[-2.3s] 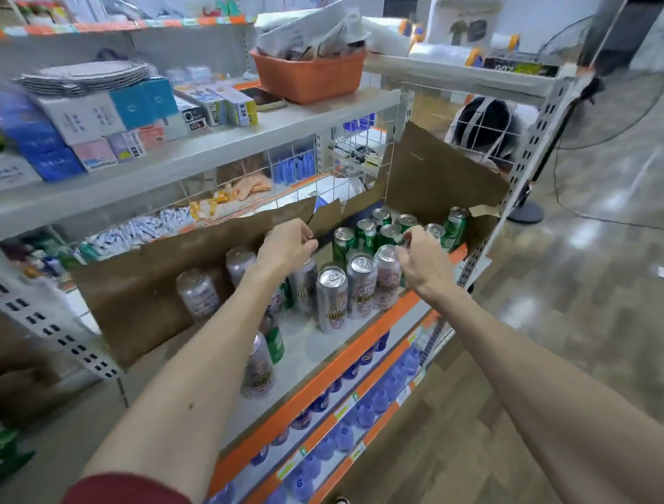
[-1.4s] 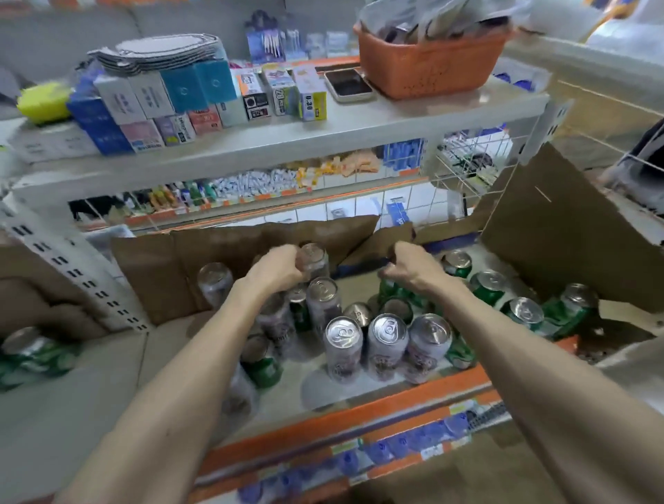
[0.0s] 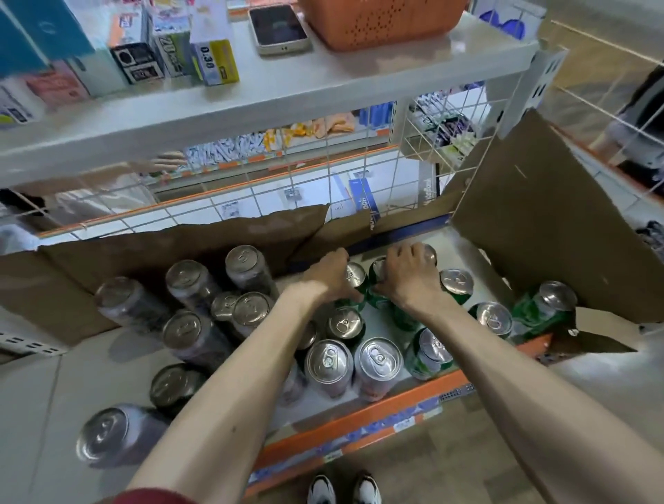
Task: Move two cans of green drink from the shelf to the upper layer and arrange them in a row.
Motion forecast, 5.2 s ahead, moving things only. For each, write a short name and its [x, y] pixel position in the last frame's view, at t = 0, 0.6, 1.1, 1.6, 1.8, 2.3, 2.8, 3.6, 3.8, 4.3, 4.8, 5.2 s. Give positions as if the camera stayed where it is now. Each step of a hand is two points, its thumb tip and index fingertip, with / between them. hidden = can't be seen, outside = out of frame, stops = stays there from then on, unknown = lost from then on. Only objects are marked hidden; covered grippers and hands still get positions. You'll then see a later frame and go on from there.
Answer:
green drink can: [354, 284] [305, 243] outside outside hidden outside outside outside outside outside outside outside
green drink can: [380, 282] [359, 225] [112, 264] outside outside outside outside outside outside outside outside outside
left hand: [363, 301]/[346, 263] [321, 245]/[300, 222] outside outside outside outside outside outside outside outside outside outside
right hand: [371, 285]/[393, 251] [349, 229]/[367, 213] [73, 281]/[100, 233] outside outside outside outside outside outside outside outside outside

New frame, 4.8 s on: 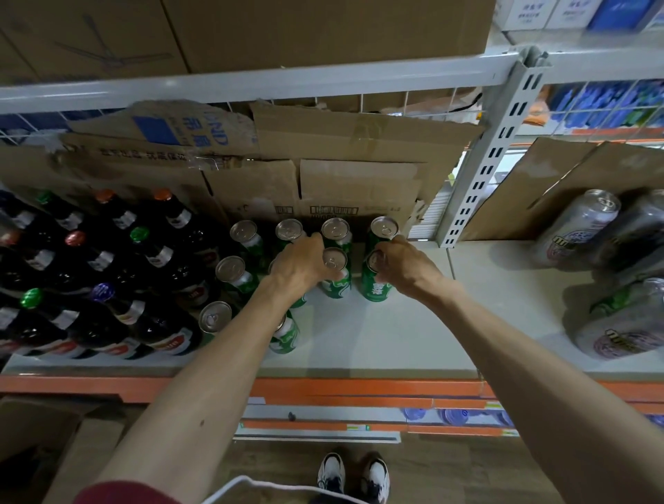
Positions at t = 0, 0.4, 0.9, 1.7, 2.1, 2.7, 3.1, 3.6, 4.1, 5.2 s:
left hand: [344, 275]/[320, 254] [344, 279]/[332, 251] [349, 280]/[325, 253] [340, 285]/[330, 261] [339, 286]/[330, 264] [422, 241]/[412, 231] outside outside outside outside
right hand: [379, 270]/[378, 255] [378, 277]/[383, 254] [378, 278]/[384, 256] [378, 279]/[383, 258] [380, 278]/[383, 258] [469, 267]/[491, 250] outside outside outside outside

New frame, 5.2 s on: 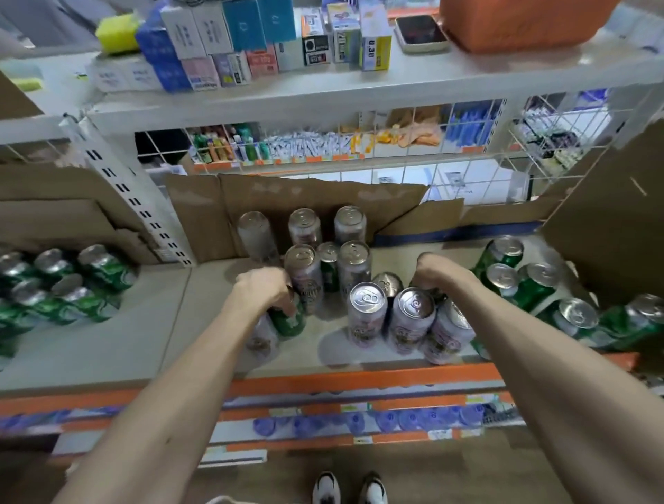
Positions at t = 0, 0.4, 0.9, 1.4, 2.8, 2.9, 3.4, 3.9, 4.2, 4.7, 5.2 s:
green drink can: [288, 315] [289, 312] [289, 312] [270, 282] outside outside outside outside outside [1, 345] [2, 345]
green drink can: hidden [421, 284] [424, 284] [417, 264] [70, 194] [34, 218] outside [11, 316] [44, 335] [49, 338] [55, 338]
left hand: [295, 318]/[282, 298] [287, 322]/[276, 295] [288, 322]/[272, 295] [275, 294]/[248, 269] outside outside outside outside outside/[0, 318] outside/[7, 320] outside/[7, 316]
right hand: [418, 287]/[426, 285] [423, 286]/[433, 284] [421, 283]/[431, 280] [415, 276]/[429, 258] [23, 176]/[57, 155] outside/[17, 176] outside outside/[7, 291] [10, 337]/[42, 317] [22, 346]/[48, 318] [32, 353]/[60, 314]

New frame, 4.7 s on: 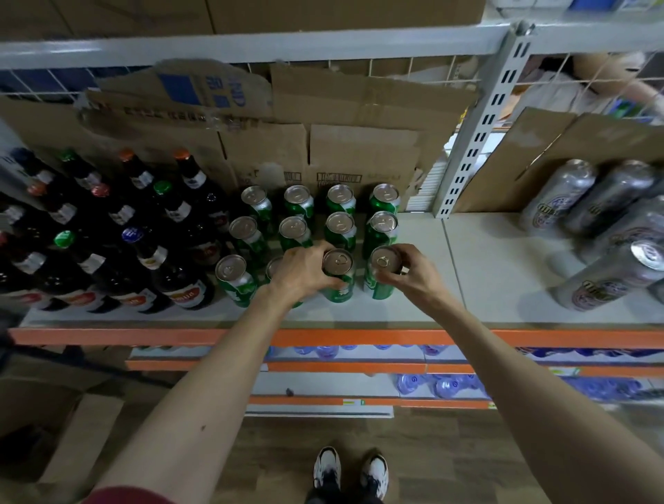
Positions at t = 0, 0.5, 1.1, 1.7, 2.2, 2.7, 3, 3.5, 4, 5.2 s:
left hand: [347, 287]/[333, 252] [340, 283]/[333, 248] [343, 285]/[343, 252] [360, 273]/[352, 234] [490, 263]/[484, 260] outside outside outside outside outside
right hand: [376, 278]/[386, 252] [381, 285]/[389, 250] [386, 282]/[391, 255] [402, 276]/[429, 246] [623, 310]/[642, 302] outside outside outside outside outside

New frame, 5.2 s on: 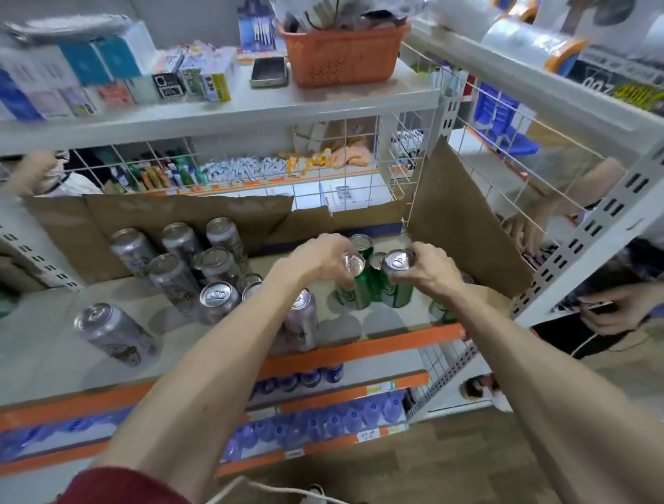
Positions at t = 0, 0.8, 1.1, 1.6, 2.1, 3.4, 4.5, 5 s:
green drink can: [354, 281] outside outside outside outside outside outside outside
green drink can: [396, 277] [28, 243] outside outside outside [26, 288] stops
left hand: [353, 289]/[355, 266] outside outside outside outside outside stops
right hand: [390, 277]/[406, 267] outside/[32, 230] outside outside outside [2, 292]/[27, 270] [19, 284]/[22, 271] [25, 296]/[29, 268]

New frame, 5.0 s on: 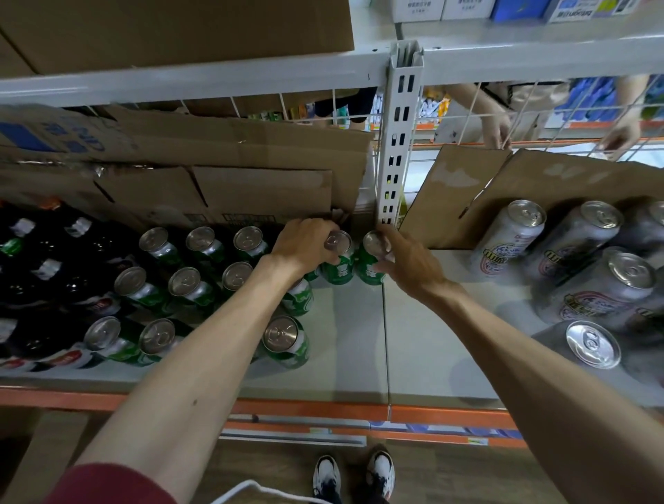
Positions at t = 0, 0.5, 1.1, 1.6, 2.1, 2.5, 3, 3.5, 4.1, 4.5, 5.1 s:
green drink can: [371, 258] [376, 258] [376, 258] [373, 259] [373, 259] [374, 259] [371, 261] [371, 261] [372, 258] [373, 259] [385, 260]
left hand: [341, 260]/[338, 231] [346, 256]/[342, 229] [337, 260]/[341, 231] [333, 260]/[340, 226] [332, 256]/[340, 224] [336, 263]/[336, 216] [285, 233]/[286, 223] [330, 261]/[328, 214] [345, 265]/[344, 232] [345, 259]/[339, 227] [348, 257]/[343, 230]
right hand: [376, 266]/[377, 231] [383, 262]/[381, 230] [381, 262]/[382, 228] [385, 262]/[374, 229] [384, 261]/[375, 227] [384, 265]/[379, 220] [391, 265]/[398, 240] [396, 266]/[413, 239] [375, 255]/[381, 232] [377, 257]/[380, 235] [393, 256]/[399, 246]

